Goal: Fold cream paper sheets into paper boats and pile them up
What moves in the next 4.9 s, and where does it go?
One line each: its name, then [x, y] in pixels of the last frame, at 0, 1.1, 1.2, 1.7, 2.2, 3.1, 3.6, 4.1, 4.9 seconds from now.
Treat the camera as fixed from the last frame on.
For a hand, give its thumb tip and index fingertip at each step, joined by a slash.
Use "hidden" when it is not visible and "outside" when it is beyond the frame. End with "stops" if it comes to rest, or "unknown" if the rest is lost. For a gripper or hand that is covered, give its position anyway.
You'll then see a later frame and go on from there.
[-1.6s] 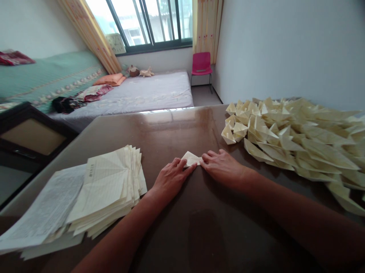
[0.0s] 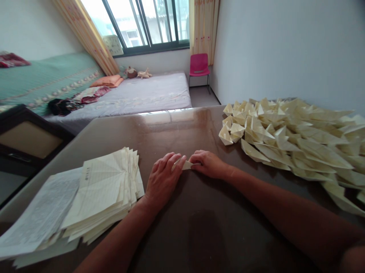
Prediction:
left hand: [179, 171]/[184, 159] [183, 172]/[187, 160] [184, 172]/[186, 159] [182, 170]/[185, 161] [183, 171]/[185, 163] [178, 170]/[180, 157] [180, 173]/[182, 162] [173, 165]/[175, 163] [177, 169]/[178, 171]
right hand: [194, 167]/[192, 167] [197, 161]/[195, 162] [197, 160]/[195, 161] [195, 162]/[194, 162] [195, 167]/[193, 163] [195, 164]/[197, 166] [194, 168]/[194, 168] [197, 163]/[200, 164] [198, 166]/[198, 163]

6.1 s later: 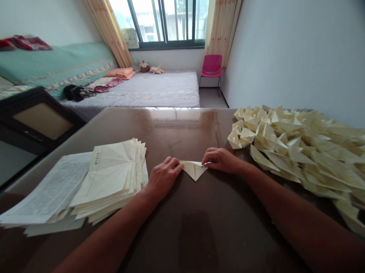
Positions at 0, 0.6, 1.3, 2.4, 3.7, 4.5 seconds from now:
left hand: [180, 170]/[182, 169] [186, 173]/[190, 168] [184, 173]/[190, 169] [190, 174]/[192, 173] [184, 171]/[186, 155] [183, 171]/[187, 158]
right hand: [206, 166]/[204, 166] [209, 166]/[207, 168] [207, 170]/[208, 164] [203, 198]/[194, 201] [204, 163]/[202, 162] [202, 172]/[197, 172]

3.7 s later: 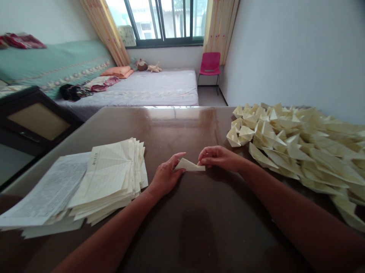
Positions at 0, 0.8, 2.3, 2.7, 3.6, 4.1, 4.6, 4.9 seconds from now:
folded cream paper: [188, 165] [188, 165] [184, 160] [185, 157] [189, 152] [187, 152] [188, 151] [188, 154]
left hand: [183, 170]/[185, 153] [183, 170]/[186, 156] [183, 163]/[176, 143] [183, 162]/[176, 145] [178, 158]/[175, 158] [172, 153]/[172, 153] [176, 155]/[176, 154] [177, 156]/[176, 159]
right hand: [203, 162]/[201, 161] [201, 171]/[196, 170] [198, 159]/[197, 159] [198, 157]/[198, 159] [201, 153]/[202, 153] [201, 154]/[202, 155] stops

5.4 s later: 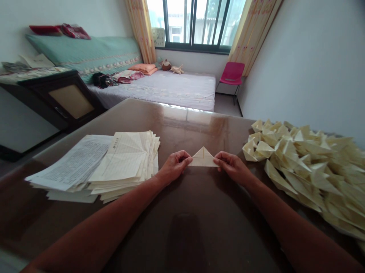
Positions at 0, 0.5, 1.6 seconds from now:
folded cream paper: [202, 159] [201, 163] [204, 169]
left hand: [194, 159]/[190, 163] [196, 162]/[195, 161] [200, 174]/[206, 156]
right hand: [214, 160]/[216, 166] [211, 164]/[210, 153] [205, 171]/[198, 159]

